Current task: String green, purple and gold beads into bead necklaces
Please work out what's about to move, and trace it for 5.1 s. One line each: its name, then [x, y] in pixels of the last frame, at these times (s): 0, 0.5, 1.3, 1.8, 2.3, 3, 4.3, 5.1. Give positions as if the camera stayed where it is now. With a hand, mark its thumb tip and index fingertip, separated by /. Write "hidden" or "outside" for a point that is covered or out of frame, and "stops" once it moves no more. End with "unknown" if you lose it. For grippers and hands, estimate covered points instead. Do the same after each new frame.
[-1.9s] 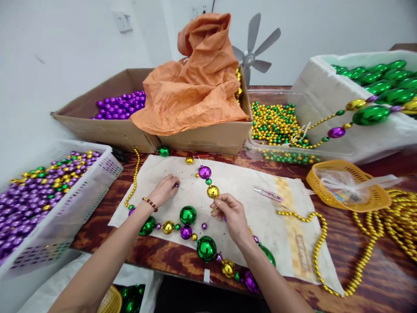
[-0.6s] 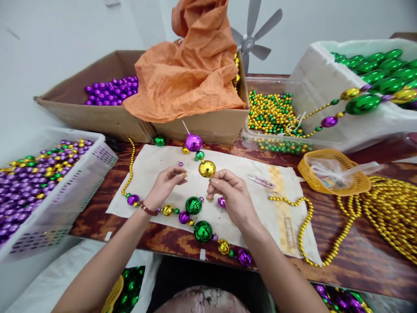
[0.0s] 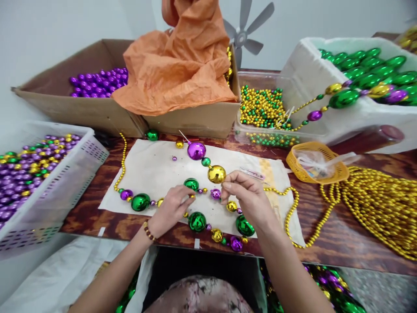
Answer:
long beading needle: [186, 139] [142, 76] [136, 81] [154, 133] [146, 156] [143, 156] [161, 159] [173, 145]
small gold bead: hidden hidden hidden [179, 184] [140, 153] [133, 149] [143, 145] hidden
left hand: [193, 197]/[195, 195] [186, 180]/[189, 181] [190, 212]/[190, 213] [181, 188]/[181, 187] [140, 152]/[143, 147] [134, 150]/[136, 145] [142, 139]/[148, 141] [174, 149]/[176, 148]
right hand: [223, 182]/[224, 188] [189, 141]/[193, 147] [175, 132]/[178, 136] [180, 161]/[183, 163] [175, 176]/[179, 179] [173, 174]/[178, 178] [172, 172]/[175, 173] [173, 141]/[175, 143]

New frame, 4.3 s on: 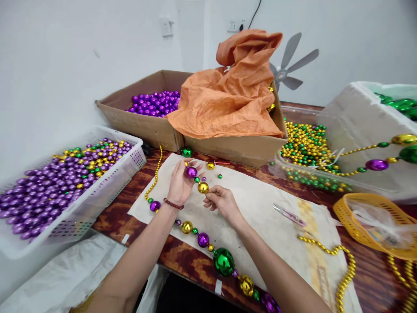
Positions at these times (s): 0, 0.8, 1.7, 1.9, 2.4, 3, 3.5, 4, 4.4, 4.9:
long beading needle: [195, 178] [211, 168] [232, 149] [233, 140] [248, 124] [214, 149] [204, 161] [203, 165] [202, 166] [192, 179]
large green bead: [187, 152] [187, 152] [187, 152] [187, 152] [187, 152] [187, 152] [187, 151] [188, 150] [183, 152] [180, 156]
small gold bead: [186, 163] hidden hidden hidden hidden [189, 192] stops
left hand: [186, 158]/[190, 160] [212, 172]/[212, 170] [216, 182]/[215, 183] [216, 187]/[214, 187] [198, 190]/[199, 191] [186, 180]/[188, 181] [188, 148]/[179, 151] [193, 152]/[187, 148] [184, 147]/[184, 148] [175, 149]/[182, 152]
right hand: [204, 195]/[207, 196] [212, 164]/[213, 166] [218, 165]/[218, 170] [227, 158]/[224, 165] [239, 147]/[235, 155] [213, 174]/[211, 175] [205, 184]/[201, 181] [204, 189]/[203, 189] [206, 188]/[205, 189] [204, 196]/[201, 198]

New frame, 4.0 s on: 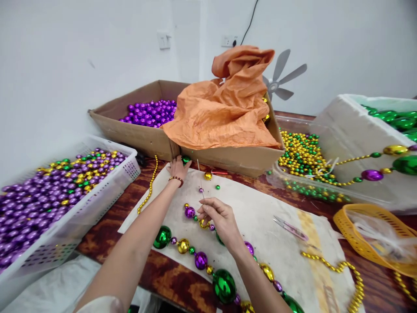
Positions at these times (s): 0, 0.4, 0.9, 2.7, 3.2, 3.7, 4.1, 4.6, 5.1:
long beading needle: [201, 178] [199, 179] [189, 193] [200, 172] [206, 172] [196, 180] [196, 180] [198, 176] [196, 163]
large green bead: [185, 160] [180, 163] [175, 169] [204, 186] [211, 188] [203, 192] [203, 194] [205, 187] [204, 187]
small purple bead: [201, 190] [201, 190] [201, 190] hidden hidden [187, 165] [187, 167] [194, 168] hidden
left hand: [190, 162]/[183, 158] [181, 158]/[180, 158] [170, 160]/[178, 164] [194, 180]/[200, 176] [205, 187]/[203, 186] [188, 163]/[191, 162] [188, 162]/[190, 164] [195, 163]/[197, 166] [200, 168]/[203, 172]
right hand: [202, 205]/[200, 204] [204, 203]/[202, 204] [202, 211]/[199, 214] [205, 203]/[203, 203] [212, 202]/[210, 203] [210, 207]/[207, 208] [210, 208]/[207, 208] [212, 200]/[210, 200] [204, 196]/[208, 191]

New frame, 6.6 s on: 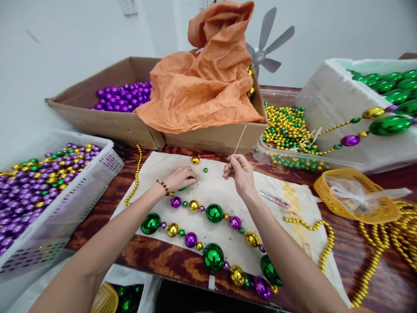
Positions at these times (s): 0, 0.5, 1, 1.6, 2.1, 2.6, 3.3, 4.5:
long beading needle: [240, 141] [224, 147] [209, 159] [198, 166] [200, 167] [210, 152] [195, 163] [213, 147]
medium gold bead: [195, 160] [197, 158] [192, 150] [186, 146] [191, 152] [213, 166] [204, 172] [207, 170]
small green bead: [205, 170] [205, 170] [205, 170] [205, 170] [205, 170] [205, 170] [185, 150] hidden
left hand: [198, 179]/[196, 182] [200, 163]/[198, 158] [194, 150]/[193, 145] [185, 143]/[183, 143] [192, 151]/[190, 147] [206, 167]/[208, 167] [185, 148]/[187, 147] [217, 156]/[219, 160]
right hand: [231, 155]/[230, 160] [218, 169]/[216, 168] [215, 179]/[212, 179] [210, 187]/[206, 189] [210, 184]/[205, 185] [216, 175]/[214, 177] [211, 182]/[207, 183] [221, 163]/[221, 163]

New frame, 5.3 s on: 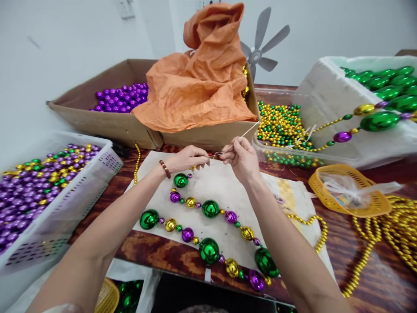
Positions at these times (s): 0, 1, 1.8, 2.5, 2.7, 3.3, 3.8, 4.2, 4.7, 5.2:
green, purple and gold bead necklace: [209, 250] [205, 253] [176, 234] [173, 274] [185, 275] [193, 258] [193, 256] [205, 253] [206, 251] [209, 251]
long beading needle: [246, 132] [190, 157] [141, 151] [132, 160] [132, 169] [149, 162] [159, 144] hidden hidden hidden
medium gold bead: [194, 167] [150, 174] [160, 180] [160, 180] [160, 180] [160, 180] hidden hidden hidden hidden
small green bead: [198, 167] [153, 168] [172, 173] [172, 173] hidden hidden hidden hidden hidden hidden
left hand: [211, 161]/[209, 167] [149, 162]/[154, 166] [141, 146]/[137, 142] [109, 163]/[119, 166] [140, 173]/[145, 175] [146, 174]/[152, 175] [149, 180]/[153, 182] [145, 186]/[148, 189] [148, 188]/[148, 192] [156, 183]/[156, 185]
right hand: [235, 136]/[234, 144] [196, 166]/[191, 163] [148, 156]/[154, 159] [142, 155]/[147, 159] [138, 160]/[141, 165] [154, 152]/[153, 155] [163, 133]/[162, 138] [173, 166]/[166, 162] [186, 172]/[188, 173] [255, 169]/[253, 170]

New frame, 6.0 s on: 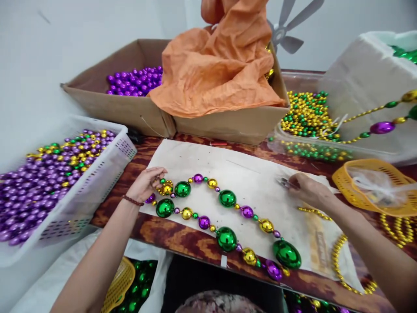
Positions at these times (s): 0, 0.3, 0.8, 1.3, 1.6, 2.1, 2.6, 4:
green, purple and gold bead necklace: [226, 238] [222, 239] [219, 236] [214, 233] [211, 231] [210, 234] [210, 239] [212, 240]
pink thread snips: [287, 183] [288, 169] [191, 164] [183, 165] [181, 162] [241, 160] [253, 178] [253, 178]
left hand: [166, 170]/[166, 173] [165, 171]/[166, 174] [164, 170]/[165, 174] [163, 170]/[165, 174] [162, 170]/[164, 173] [159, 169]/[163, 173] [160, 167]/[163, 169] [155, 168]/[156, 170]
right hand: [290, 189]/[288, 185] [289, 171]/[288, 174] [198, 168]/[197, 168] [192, 167]/[193, 171] [192, 165]/[192, 165] [241, 166]/[242, 165] [204, 167]/[205, 173] [144, 157]/[147, 160]

